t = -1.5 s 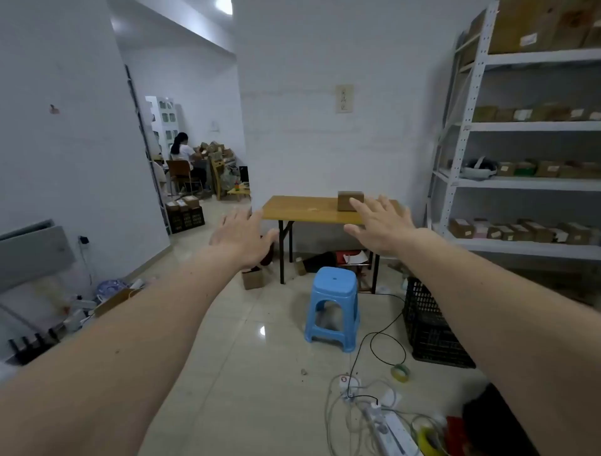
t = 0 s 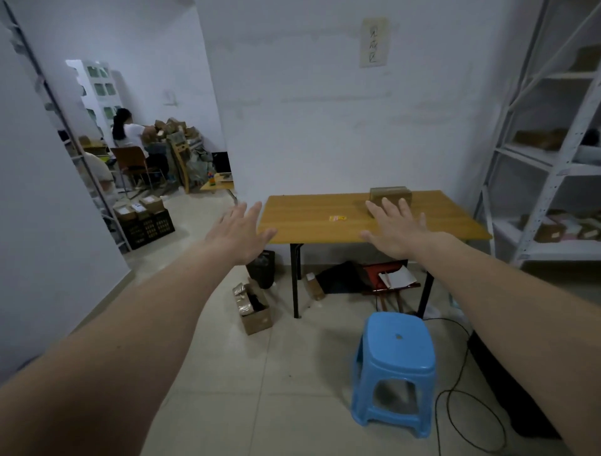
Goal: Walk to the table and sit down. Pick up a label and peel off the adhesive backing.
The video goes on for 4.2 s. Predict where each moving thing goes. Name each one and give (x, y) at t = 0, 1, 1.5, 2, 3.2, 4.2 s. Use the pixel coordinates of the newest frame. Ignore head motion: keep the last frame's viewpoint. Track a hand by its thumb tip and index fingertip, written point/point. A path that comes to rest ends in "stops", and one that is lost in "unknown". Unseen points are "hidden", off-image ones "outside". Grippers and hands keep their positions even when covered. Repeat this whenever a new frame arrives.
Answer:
left hand: (274, 227)/(258, 198) (282, 160)/(275, 149) (313, 158)/(311, 151) (342, 165)/(338, 159) (366, 169)/(364, 169) (362, 192)/(359, 192)
right hand: (360, 230)/(368, 200) (320, 158)/(330, 147) (341, 158)/(354, 149) (367, 162)/(377, 157) (374, 170)/(376, 167) (381, 188)/(380, 188)

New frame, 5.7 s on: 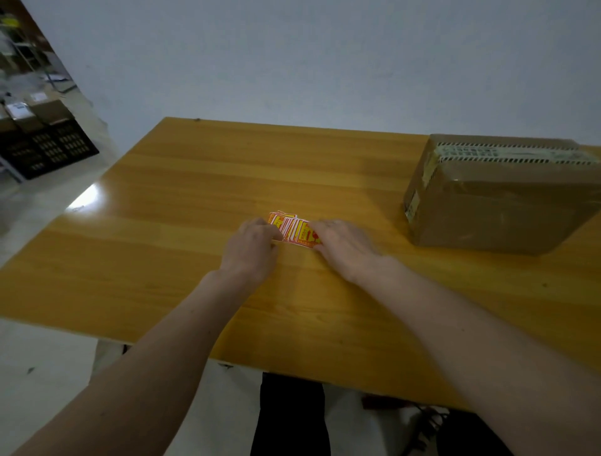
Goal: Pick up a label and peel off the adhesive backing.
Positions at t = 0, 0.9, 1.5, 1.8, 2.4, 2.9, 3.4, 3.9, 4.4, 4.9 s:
yellow and red fragile label: (308, 234) (317, 240) (320, 242) (320, 244) (330, 244) (371, 262) (414, 280) (415, 282) (421, 273) (415, 284)
left hand: (273, 243)/(282, 236) (309, 247)/(298, 243) (314, 250)/(301, 238) (315, 252)/(301, 241) (314, 257)/(302, 239) (358, 274)/(359, 264) (403, 291)/(402, 283) (406, 285)/(420, 282) (440, 298)/(434, 272) (432, 287)/(443, 271)
right hand: (315, 246)/(313, 228) (320, 252)/(320, 236) (317, 258)/(330, 228) (316, 257)/(329, 229) (326, 257)/(332, 242) (367, 283)/(372, 279) (430, 286)/(443, 294) (427, 291)/(442, 297) (428, 279)/(447, 288) (442, 262)/(427, 285)

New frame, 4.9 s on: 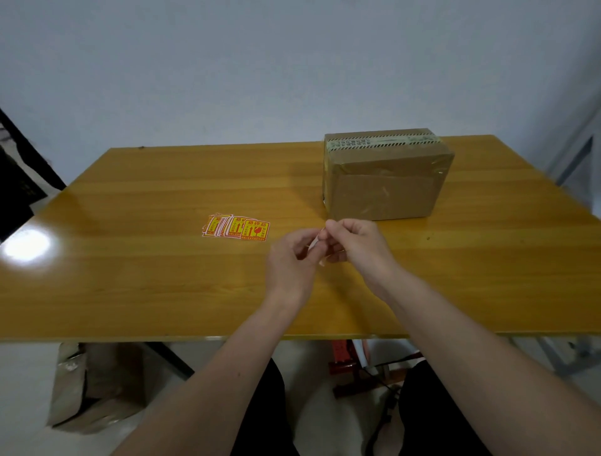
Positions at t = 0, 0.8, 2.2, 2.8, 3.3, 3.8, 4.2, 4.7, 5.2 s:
left hand: (325, 243)/(330, 229) (322, 238)/(327, 226) (316, 235)/(322, 225) (314, 237)/(325, 225) (321, 242)/(315, 232) (314, 241)/(309, 220) (317, 238)/(317, 233) (319, 239)/(322, 229) (318, 239)/(321, 228)
right hand: (327, 222)/(319, 240) (328, 222)/(323, 239) (326, 223)/(320, 238) (328, 226)/(321, 238) (325, 231)/(324, 241) (317, 226)/(319, 237) (313, 225)/(317, 238) (318, 230)/(317, 239) (317, 224)/(317, 237)

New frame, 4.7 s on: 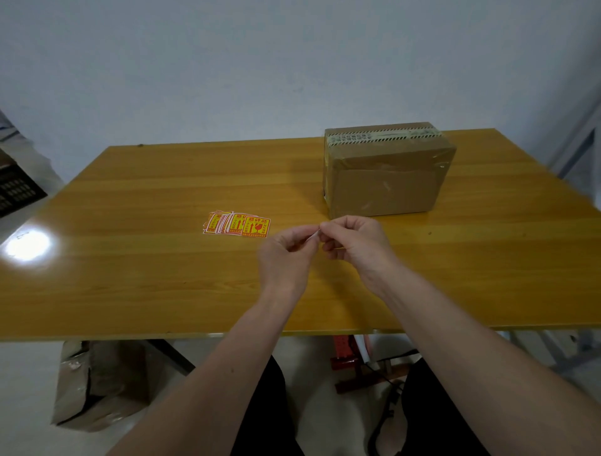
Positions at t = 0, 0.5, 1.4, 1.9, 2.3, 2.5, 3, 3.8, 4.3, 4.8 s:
left hand: (320, 235)/(323, 224) (319, 234)/(322, 224) (315, 234)/(316, 227) (313, 234)/(320, 227) (311, 237)/(317, 228) (310, 237)/(315, 230) (308, 237)/(317, 225) (307, 239)/(310, 232) (308, 235)/(310, 231) (305, 239)/(309, 231)

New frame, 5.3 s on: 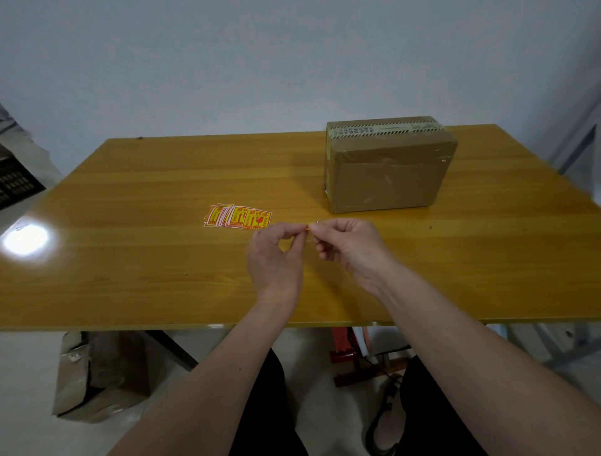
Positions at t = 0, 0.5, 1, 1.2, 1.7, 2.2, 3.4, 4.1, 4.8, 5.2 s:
yellow and red fragile label: (313, 227) (308, 227) (305, 230) (309, 229) (306, 232) (314, 233) (308, 236) stops
left hand: (305, 230)/(309, 225) (299, 231)/(303, 226) (300, 231)/(304, 226) (304, 231)/(307, 226) (306, 231)/(303, 222) (312, 241)/(305, 217) (303, 240)/(308, 230) (313, 239)/(319, 235) (317, 236)/(323, 229) (313, 238)/(317, 230)
right hand: (307, 229)/(310, 235) (305, 233)/(307, 236) (302, 228)/(306, 234) (307, 230)/(308, 235) (319, 224)/(315, 228) (313, 222)/(314, 233) (309, 242)/(310, 245) (308, 235)/(313, 231) (313, 226)/(313, 229) (313, 230)/(318, 228)

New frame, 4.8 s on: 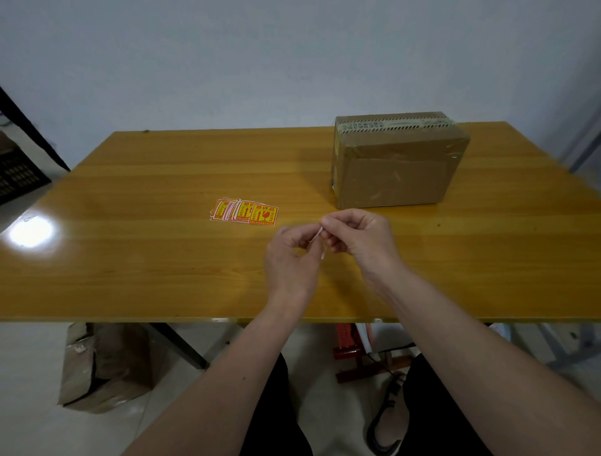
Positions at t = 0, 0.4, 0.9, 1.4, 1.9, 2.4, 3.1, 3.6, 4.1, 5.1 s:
left hand: (325, 231)/(332, 224) (321, 233)/(325, 225) (321, 235)/(324, 222) (325, 235)/(329, 217) (324, 232)/(325, 225) (323, 230)/(324, 228) (323, 230)/(321, 224) (327, 233)/(312, 220) (333, 240)/(333, 227) (329, 234)/(326, 223)
right hand: (321, 221)/(321, 224) (321, 225)/(326, 223) (325, 226)/(331, 231) (331, 222)/(332, 229) (325, 226)/(324, 231) (323, 223)/(322, 228) (326, 220)/(325, 226) (326, 232)/(330, 236) (330, 227)/(328, 237) (328, 226)/(322, 222)

